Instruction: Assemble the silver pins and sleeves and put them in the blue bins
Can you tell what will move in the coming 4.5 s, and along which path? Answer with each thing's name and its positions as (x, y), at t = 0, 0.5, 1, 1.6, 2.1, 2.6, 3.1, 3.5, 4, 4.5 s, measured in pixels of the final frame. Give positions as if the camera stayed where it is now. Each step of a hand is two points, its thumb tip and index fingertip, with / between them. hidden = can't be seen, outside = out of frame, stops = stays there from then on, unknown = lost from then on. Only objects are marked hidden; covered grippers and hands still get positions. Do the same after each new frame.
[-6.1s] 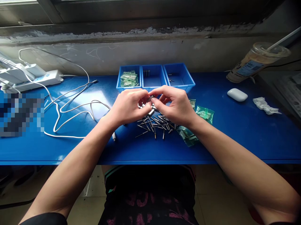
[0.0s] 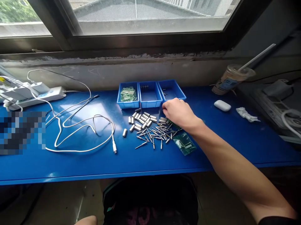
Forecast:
thin silver pin: hidden hidden hidden hidden (157, 102) (151, 102) (151, 104) (174, 92) (171, 92) hidden
right hand: (166, 108)/(164, 112) (167, 110)/(161, 110) (169, 112)/(161, 110) (168, 115)/(162, 116) (162, 100)/(160, 98) (156, 101)/(155, 98) (153, 104)/(154, 102) (176, 84)/(181, 93) (175, 89)/(176, 91) (175, 94)/(173, 92)

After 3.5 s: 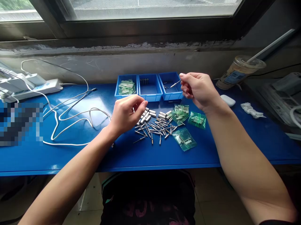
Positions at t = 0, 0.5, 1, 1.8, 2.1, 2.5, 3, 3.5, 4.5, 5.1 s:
right hand: (178, 75)/(183, 85) (176, 82)/(177, 85) (176, 87)/(174, 85) (184, 84)/(187, 82) (183, 83)/(186, 82) (166, 87)/(169, 98) (147, 127)/(145, 120) (147, 126)/(148, 122) (146, 124)/(153, 126) (144, 121)/(153, 125)

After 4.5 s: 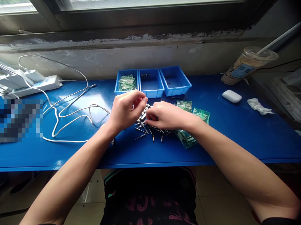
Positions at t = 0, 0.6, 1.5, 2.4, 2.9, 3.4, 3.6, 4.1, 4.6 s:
right hand: (147, 121)/(154, 123) (144, 118)/(154, 122) (147, 116)/(152, 118) (153, 114)/(151, 114) (152, 116)/(150, 115) (152, 116)/(152, 117) (153, 114)/(152, 114) (150, 109)/(147, 107) (147, 104)/(147, 97)

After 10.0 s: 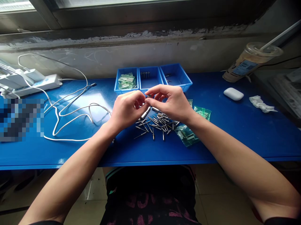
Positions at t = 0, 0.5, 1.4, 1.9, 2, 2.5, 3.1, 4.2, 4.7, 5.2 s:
short silver sleeve: (145, 99) (145, 98) (146, 100) (163, 58) (158, 60) hidden hidden hidden hidden hidden
right hand: (146, 100)/(144, 97) (146, 100)/(144, 97) (147, 100)/(150, 98) (160, 62)/(160, 57) (157, 62)/(155, 59) (153, 73)/(151, 75) (156, 73)/(153, 75) (153, 68)/(152, 67) (157, 120)/(159, 118) (152, 128)/(154, 128)

